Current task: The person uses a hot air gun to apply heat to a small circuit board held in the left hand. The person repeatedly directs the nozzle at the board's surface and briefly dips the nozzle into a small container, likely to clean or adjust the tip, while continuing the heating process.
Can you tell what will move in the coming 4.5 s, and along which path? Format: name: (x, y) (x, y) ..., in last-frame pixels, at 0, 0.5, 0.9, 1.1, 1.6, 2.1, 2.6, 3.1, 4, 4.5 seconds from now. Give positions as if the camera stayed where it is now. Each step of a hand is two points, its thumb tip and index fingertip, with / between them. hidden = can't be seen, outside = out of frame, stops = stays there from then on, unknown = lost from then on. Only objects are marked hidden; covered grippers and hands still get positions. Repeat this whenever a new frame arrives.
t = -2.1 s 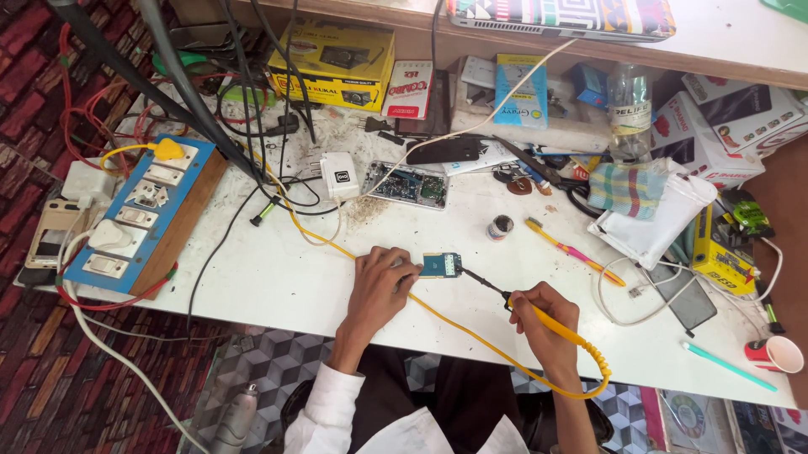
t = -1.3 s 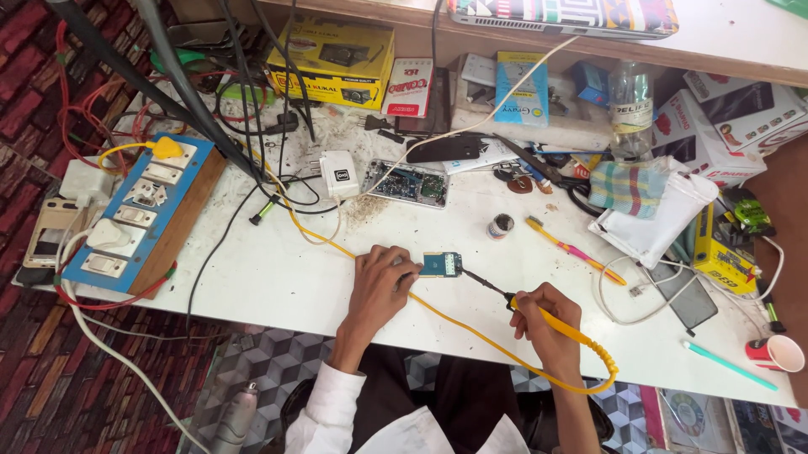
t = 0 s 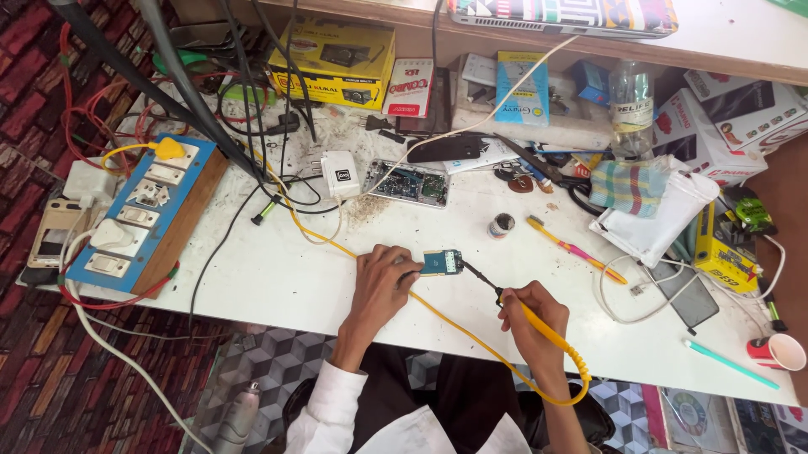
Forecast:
right hand: (507, 293)/(505, 302) (509, 297)/(506, 308) (508, 294)/(505, 304) (511, 298)/(506, 308) (516, 293)/(512, 305) (519, 299)/(515, 311) (516, 300)/(513, 312) (517, 300)/(513, 311) (516, 306)/(512, 319) (511, 303)/(508, 313)

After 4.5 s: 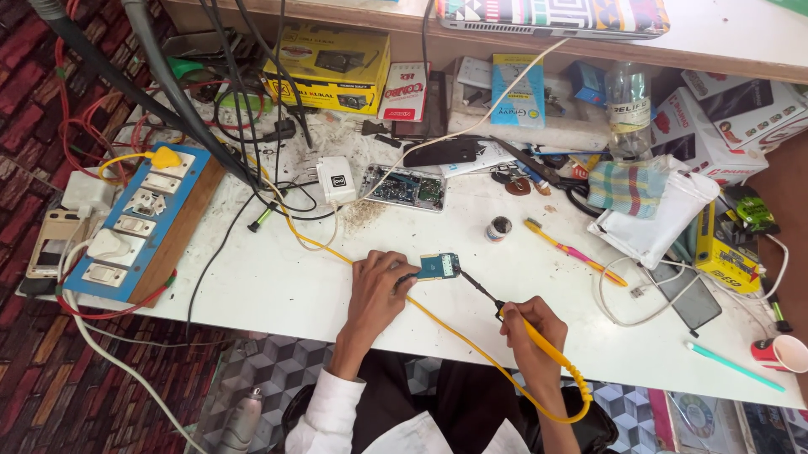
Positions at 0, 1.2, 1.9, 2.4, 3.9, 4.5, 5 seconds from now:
yellow soldering iron: (509, 314) (506, 323) (482, 340) (487, 340) (477, 346) (486, 343) (493, 333)
right hand: (509, 306)/(506, 316) (507, 317)/(506, 327) (475, 335)/(480, 335) (479, 334)/(485, 342) (470, 339)/(476, 348) (481, 337)/(487, 344) (487, 325)/(493, 336)

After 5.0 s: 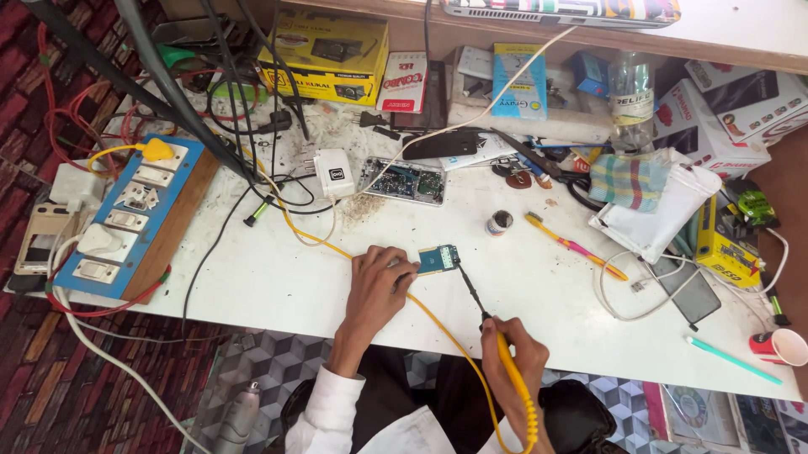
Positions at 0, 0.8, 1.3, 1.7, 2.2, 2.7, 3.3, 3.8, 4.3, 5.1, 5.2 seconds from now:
yellow soldering iron: (494, 328) (507, 305) (507, 307) (511, 305) (522, 291) (516, 285) (513, 292) (496, 304) (499, 297) stops
right hand: (487, 320)/(493, 331) (504, 295)/(504, 305) (504, 299)/(506, 309) (513, 298)/(511, 309) (519, 281)/(521, 297) (506, 286)/(513, 288) (502, 284)/(514, 297) (486, 299)/(498, 310) (491, 291)/(500, 301) stops

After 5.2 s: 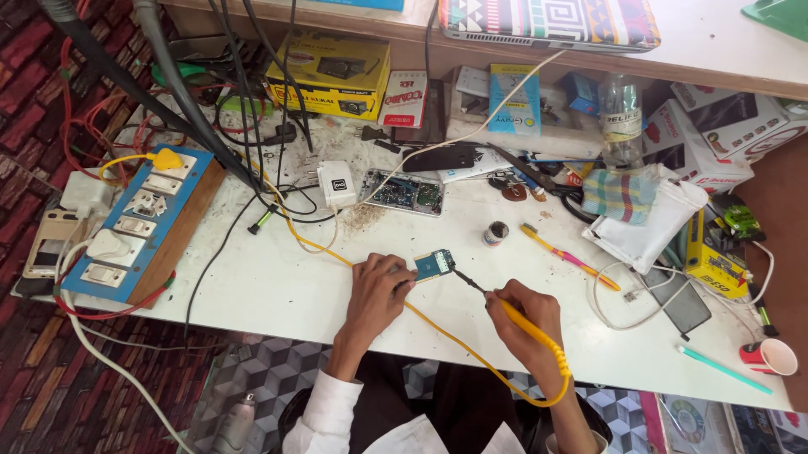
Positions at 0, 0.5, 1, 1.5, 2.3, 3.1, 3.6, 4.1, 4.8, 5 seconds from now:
yellow soldering iron: (497, 301) (492, 306) (499, 302) (484, 314) (493, 304) (524, 323) (520, 324) (522, 307) (515, 314) (515, 312)
right hand: (490, 296)/(499, 306) (483, 304)/(491, 306) (495, 292)/(503, 305) (474, 310)/(482, 312) (482, 296)/(491, 305) (524, 316)/(523, 323) (521, 320)/(519, 326) (517, 304)/(520, 307) (505, 312)/(513, 313) (510, 307)/(514, 310)

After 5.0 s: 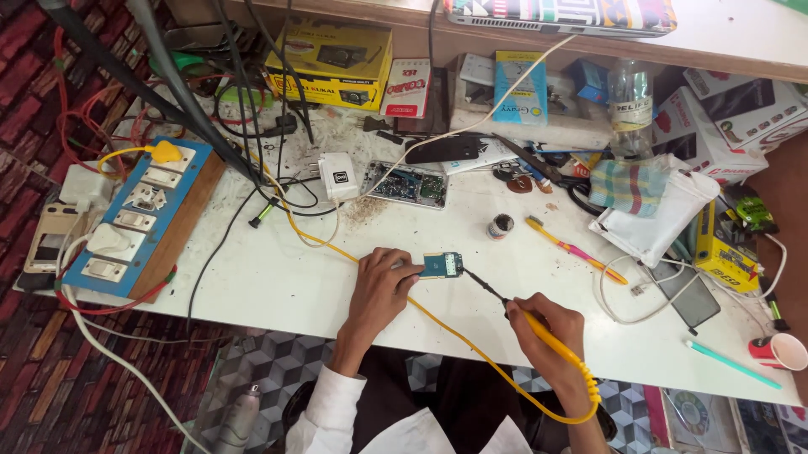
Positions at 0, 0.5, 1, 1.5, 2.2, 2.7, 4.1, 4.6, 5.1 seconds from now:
right hand: (513, 306)/(517, 309) (512, 305)/(517, 309) (508, 307)/(514, 313) (508, 303)/(515, 312) (503, 307)/(510, 314) (501, 312)/(508, 315) (496, 308)/(503, 306) (503, 297)/(511, 311) (495, 309)/(502, 304)

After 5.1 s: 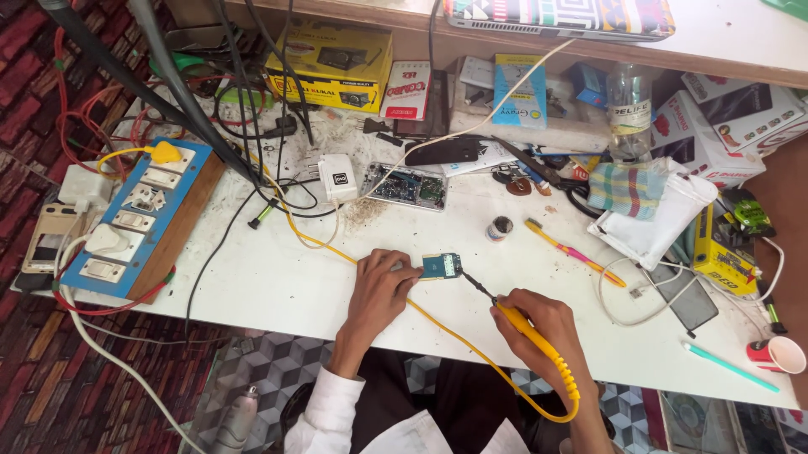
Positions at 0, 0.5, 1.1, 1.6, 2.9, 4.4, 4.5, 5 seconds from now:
yellow soldering iron: (505, 309) (509, 303) (506, 304) (503, 303) (519, 296) stops
right hand: (495, 312)/(502, 307) (502, 295)/(511, 307) (495, 305)/(504, 309) (494, 299)/(503, 306) (514, 286)/(521, 304) (511, 296)/(514, 306) stops

